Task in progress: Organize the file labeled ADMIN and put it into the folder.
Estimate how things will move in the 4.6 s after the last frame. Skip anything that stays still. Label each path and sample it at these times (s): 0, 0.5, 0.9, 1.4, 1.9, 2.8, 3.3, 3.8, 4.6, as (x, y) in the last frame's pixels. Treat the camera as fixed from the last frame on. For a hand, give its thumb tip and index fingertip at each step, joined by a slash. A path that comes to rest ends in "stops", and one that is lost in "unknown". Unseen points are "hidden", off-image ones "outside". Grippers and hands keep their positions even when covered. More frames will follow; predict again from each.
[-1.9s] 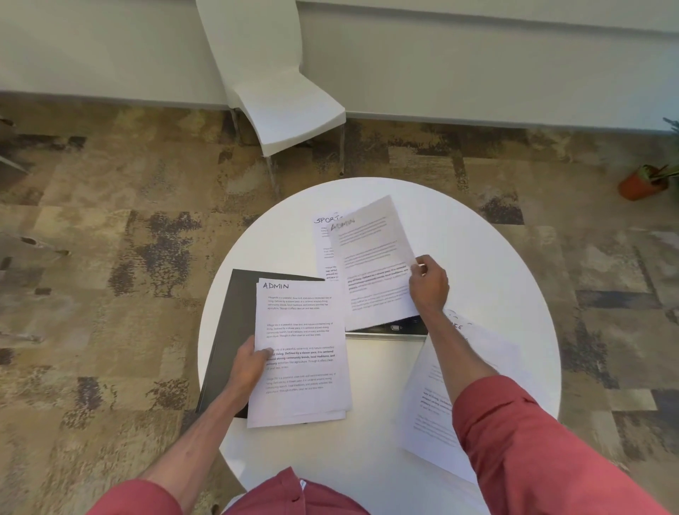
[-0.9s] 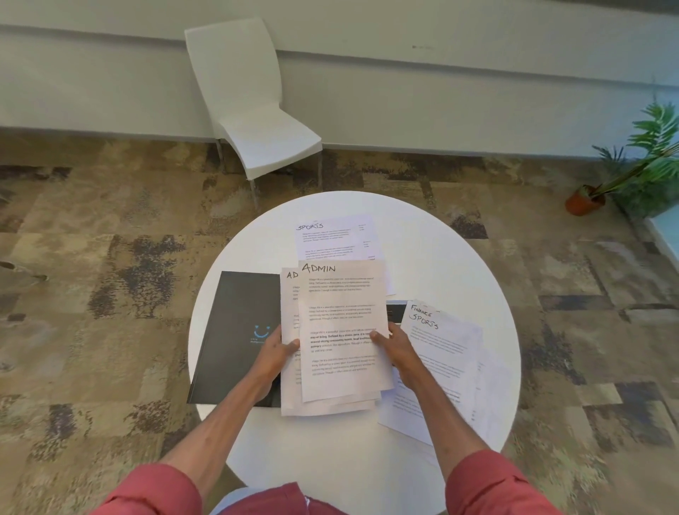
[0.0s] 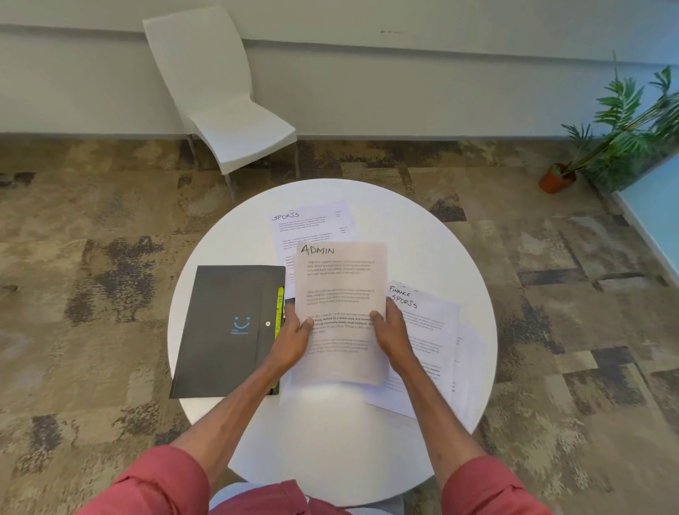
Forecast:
ADMIN paper stack: (341, 313) (341, 319) (339, 314) (329, 340) (334, 337) (334, 335) (337, 335) (336, 333) (325, 345)
left hand: (310, 318)/(304, 304) (302, 321)/(297, 311) (302, 311)/(302, 298) (290, 330)/(294, 329) (272, 338)/(249, 322) (259, 323)/(252, 313) (256, 342)/(240, 327) (232, 344)/(236, 339) (238, 359)/(232, 325)
right hand: (376, 314)/(372, 300) (372, 330)/(385, 309) (377, 328)/(376, 321) (367, 331)/(362, 333) (371, 333)/(367, 335) (370, 331)/(365, 333) (372, 334)/(369, 337) (371, 331)/(368, 333) (357, 337)/(354, 338)

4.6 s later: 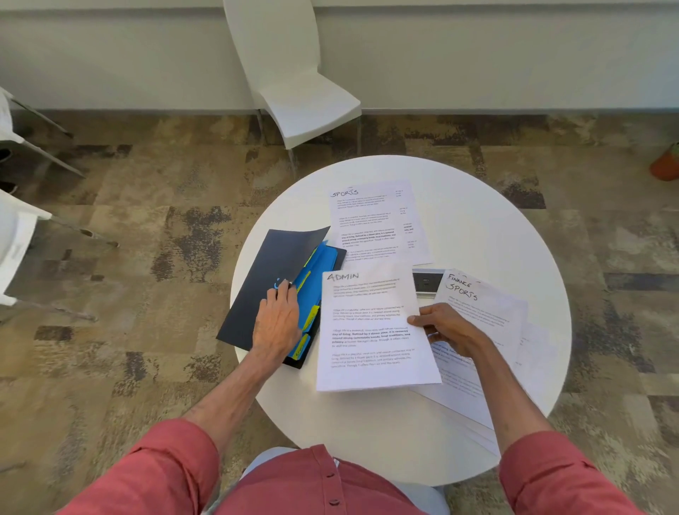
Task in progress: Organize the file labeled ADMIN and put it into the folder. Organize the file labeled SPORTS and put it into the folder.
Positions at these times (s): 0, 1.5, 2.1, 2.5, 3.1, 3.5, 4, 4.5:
ADMIN paper stack: (375, 327) (322, 292) hidden hidden hidden hidden hidden hidden
left hand: (290, 329)/(287, 296) (300, 321)/(301, 288) (312, 332)/(307, 294) (326, 330)/(325, 316) (318, 316)/(309, 288) (322, 313)/(311, 286) (317, 316)/(312, 286) (320, 314)/(318, 282)
right hand: (408, 323)/(405, 324) (329, 291)/(330, 299) (346, 293)/(342, 294) (388, 283)/(384, 282) (391, 264)/(418, 258) (398, 269)/(420, 257) (408, 260)/(427, 257) (414, 267)/(422, 264)

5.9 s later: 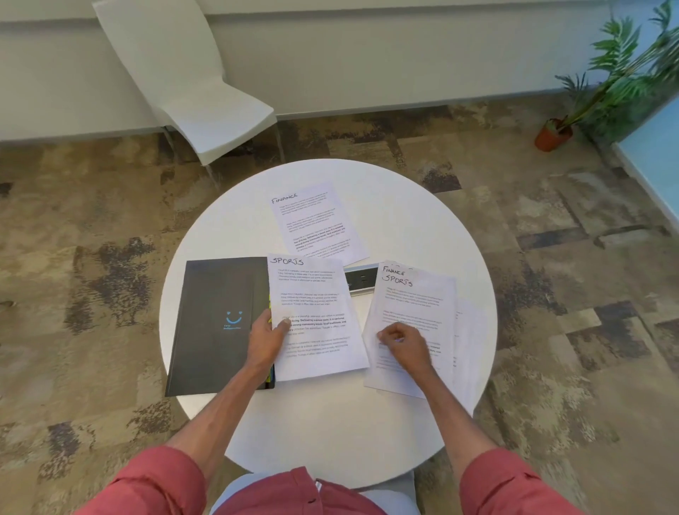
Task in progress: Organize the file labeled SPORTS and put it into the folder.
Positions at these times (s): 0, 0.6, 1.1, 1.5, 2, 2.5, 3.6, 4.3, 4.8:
SPORTS paper stack: (315, 316) (322, 338) (319, 338) (308, 343) (284, 335) (327, 335) (311, 333) (298, 331) (286, 329)
SPORTS single sheet: (411, 333) (410, 337) (415, 333) (411, 305) (342, 321) (327, 332) hidden hidden hidden
FINANCE text sheet: (397, 271) (397, 271) (397, 271) (397, 271) (397, 271) (397, 271) (408, 324) (397, 278) (343, 248)
left hand: (287, 325)/(289, 316) (287, 336)/(286, 332) (285, 333)/(283, 332) (268, 344)/(275, 335) (270, 337)/(277, 323) (287, 330)/(291, 327) (270, 339)/(277, 325) (257, 339)/(265, 323) (245, 339)/(252, 325)
right hand: (380, 337)/(384, 338) (441, 351)/(450, 351) (457, 345)/(454, 353) (455, 316)/(449, 312) (380, 322)/(379, 324) (365, 330)/(362, 324) (447, 343)/(442, 347) (426, 307)/(427, 301) (377, 290)/(378, 296)

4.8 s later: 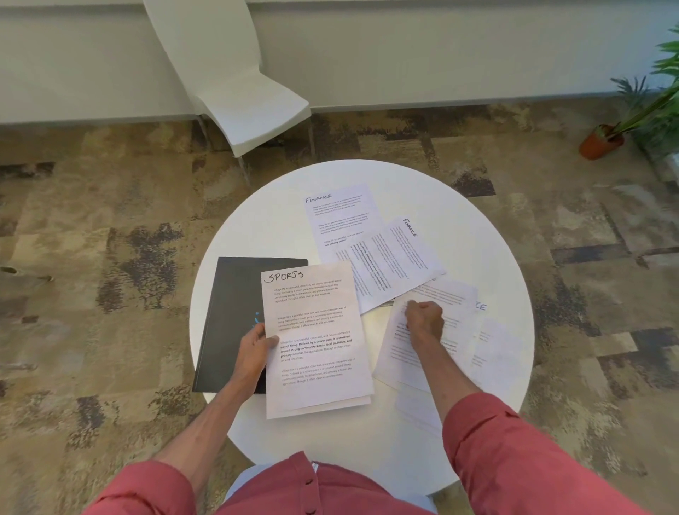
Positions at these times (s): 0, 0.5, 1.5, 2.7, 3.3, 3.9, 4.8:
SPORTS paper stack: (315, 338) (332, 342) (338, 354) (348, 368) (339, 361) (313, 344) (321, 344)
SPORTS single sheet: (419, 340) (437, 341) (493, 453) (368, 411) hidden hidden hidden
FINANCE sheet with diagrams: (477, 314) (477, 314) (477, 314) (477, 314) (436, 365) (405, 324) (398, 313)
left hand: (274, 344)/(281, 330) (292, 344)/(300, 332) (298, 357)/(300, 347) (306, 370)/(309, 358) (295, 366)/(300, 349) (278, 352)/(279, 335) (283, 351)/(286, 336)
right hand: (410, 303)/(410, 309) (437, 347)/(473, 352) (484, 375)/(490, 377) (418, 366)/(426, 360) (461, 379)/(472, 373) (422, 333)/(422, 329) (431, 331)/(431, 316)

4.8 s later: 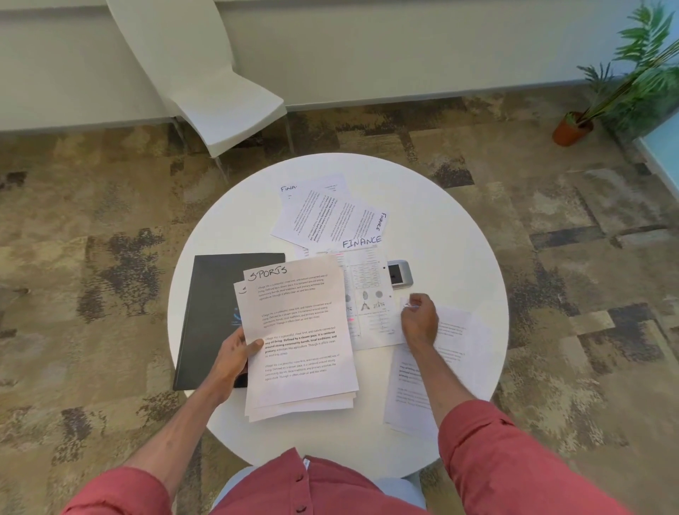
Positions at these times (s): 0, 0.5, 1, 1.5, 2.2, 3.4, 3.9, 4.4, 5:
SPORTS paper stack: (299, 334) (328, 340) (329, 349) (334, 341) (331, 329) (349, 333) (350, 289) (350, 296) (351, 303)
SPORTS single sheet: (435, 372) (439, 373) (445, 375) (469, 365) (426, 323) (352, 351) hidden hidden hidden
FINANCE sheet with diagrams: (366, 295) (385, 286) stops
left hand: (262, 343)/(264, 329) (288, 346)/(293, 332) (289, 355)/(295, 340) (294, 345)/(299, 330) (296, 335)/(297, 320) (319, 326)/(321, 322) (310, 308)/(313, 291) (309, 313)/(308, 293) (312, 313)/(305, 290)
right hand: (408, 316)/(408, 301) (436, 363)/(469, 368) (459, 366)/(471, 366) (500, 353)/(497, 342) (451, 310)/(451, 304) (382, 330)/(381, 318) (389, 294)/(381, 287) (390, 317)/(386, 299) (392, 318)/(391, 314)

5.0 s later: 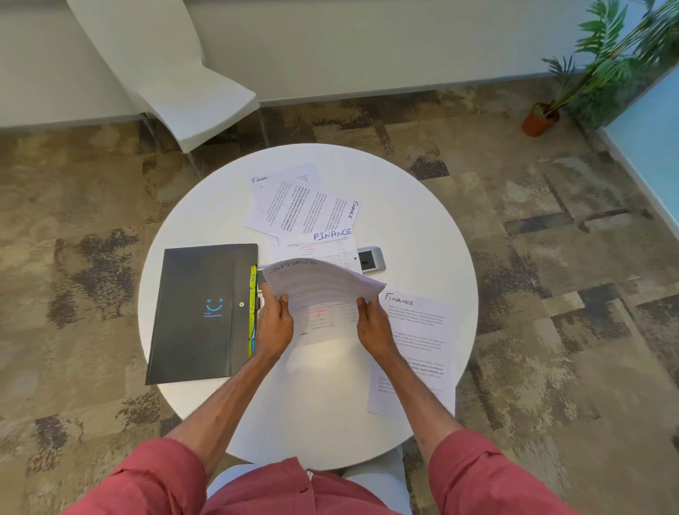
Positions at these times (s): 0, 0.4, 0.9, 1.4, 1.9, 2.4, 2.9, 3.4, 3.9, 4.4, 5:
SPORTS paper stack: (321, 287) (311, 277) (301, 297) (296, 297) (316, 298) (320, 289) (320, 296) stops
left hand: (282, 298)/(275, 276) (269, 294)/(272, 278) (258, 311)/(267, 295) (256, 309)/(266, 296) (250, 292)/(257, 290) (251, 317)/(229, 296) (233, 309)/(230, 297) (229, 328)/(212, 302) (227, 327)/(212, 315) (214, 358)/(206, 317) (210, 345)/(206, 326)
right hand: (362, 300)/(362, 297) (366, 282)/(359, 287) (335, 281)/(335, 286) (330, 286)/(330, 291) (349, 283)/(352, 291) (356, 282)/(352, 285) (355, 289)/(351, 293) (351, 293)/(348, 297) (353, 294)/(351, 299) stops

